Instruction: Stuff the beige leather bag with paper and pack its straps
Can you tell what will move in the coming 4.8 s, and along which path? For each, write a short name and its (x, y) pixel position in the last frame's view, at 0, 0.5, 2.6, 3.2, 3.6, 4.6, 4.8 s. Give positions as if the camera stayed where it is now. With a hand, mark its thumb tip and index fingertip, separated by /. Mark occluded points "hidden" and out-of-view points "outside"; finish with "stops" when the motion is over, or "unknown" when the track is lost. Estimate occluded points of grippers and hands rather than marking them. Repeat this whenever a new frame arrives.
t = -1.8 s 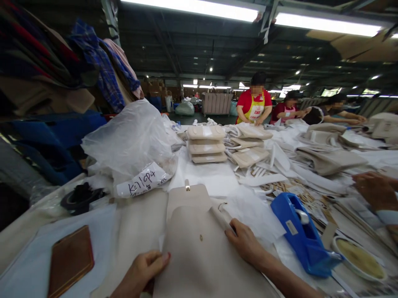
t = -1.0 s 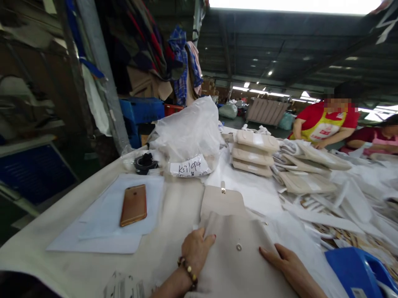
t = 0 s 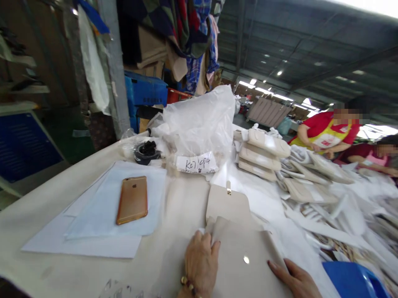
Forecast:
beige leather bag: (243, 252) (247, 261) hidden (251, 226) (253, 249) (249, 261) (251, 264)
white tissue paper sheet: (298, 248) (298, 248) (243, 270) (246, 238) (246, 256) (242, 261) (244, 266)
left hand: (216, 241)/(213, 245) (223, 236)/(212, 245) unknown
right hand: (271, 259)/(274, 270) (287, 278)/(293, 296) (268, 250)/(270, 226) (280, 247)/(276, 230) (283, 246)/(278, 231) (277, 243)/(279, 228) (279, 243)/(277, 229)

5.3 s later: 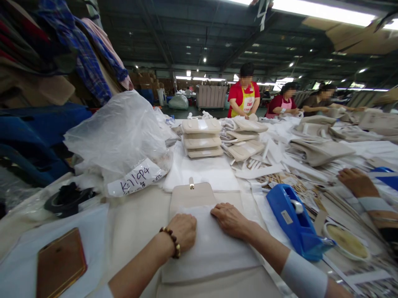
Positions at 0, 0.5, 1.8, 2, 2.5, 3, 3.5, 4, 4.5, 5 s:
beige leather bag: (204, 240) (204, 240) (199, 241) (199, 242) (201, 243) (205, 238) (207, 246) (204, 267) (204, 278) (207, 278)
white tissue paper sheet: (208, 244) (208, 246) (202, 255) (202, 256) (208, 258) (216, 256) (215, 266) (225, 287) stops
left hand: (193, 227)/(194, 226) (194, 239)/(189, 223) (182, 249)/(181, 223) (183, 243)/(185, 213) (200, 238)/(195, 235) (199, 238)/(198, 229) (197, 245)/(200, 230) unknown
right hand: (215, 214)/(214, 220) (208, 224)/(210, 217) (205, 234)/(213, 228) (205, 235)/(213, 228) (207, 235)/(213, 225) (206, 202)/(206, 204) (216, 219)/(218, 221) (224, 228)/(217, 237) (225, 235)/(221, 245) (231, 239)/(221, 243)

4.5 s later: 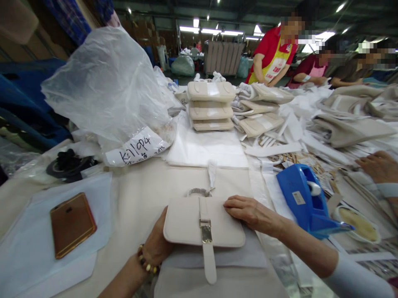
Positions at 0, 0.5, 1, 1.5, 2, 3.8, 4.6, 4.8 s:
beige leather bag: (208, 247) (211, 248) (205, 248) (201, 251) (203, 254) hidden (238, 245) (240, 251)
white tissue backing sheet: hidden hidden hidden hidden hidden hidden (226, 229) (234, 245)
left hand: (181, 219)/(185, 206) (181, 223)/(189, 209) (180, 223)/(187, 209) (159, 247)/(160, 234) (157, 248)/(168, 255) unknown
right hand: (232, 211)/(227, 220) (239, 216)/(227, 218) (218, 244)/(201, 226) (213, 247)/(199, 228) (210, 260)/(198, 232) unknown

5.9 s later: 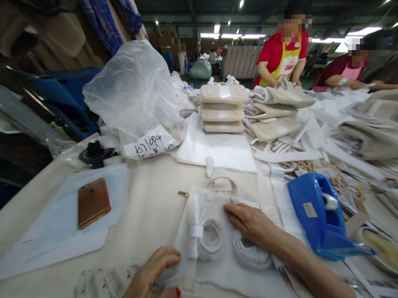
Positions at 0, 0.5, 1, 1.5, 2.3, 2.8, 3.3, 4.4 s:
beige leather bag: (221, 244) (227, 258) (229, 258) (233, 256) (231, 260) (238, 257) (237, 255) (248, 260)
white tissue backing sheet: (218, 244) (224, 252) (223, 241) (224, 241) (226, 241) (232, 237) (228, 228) (235, 219)
left hand: (178, 286)/(183, 266) (179, 250)/(173, 256) (239, 290)/outside (247, 283)/(240, 293) (252, 294)/outside outside (262, 296)/outside (271, 277)/(295, 294)
right hand: (232, 217)/(223, 211) (232, 219)/(222, 209) (233, 221)/(223, 211) (270, 227)/(262, 215) outside outside outside (288, 297)/outside

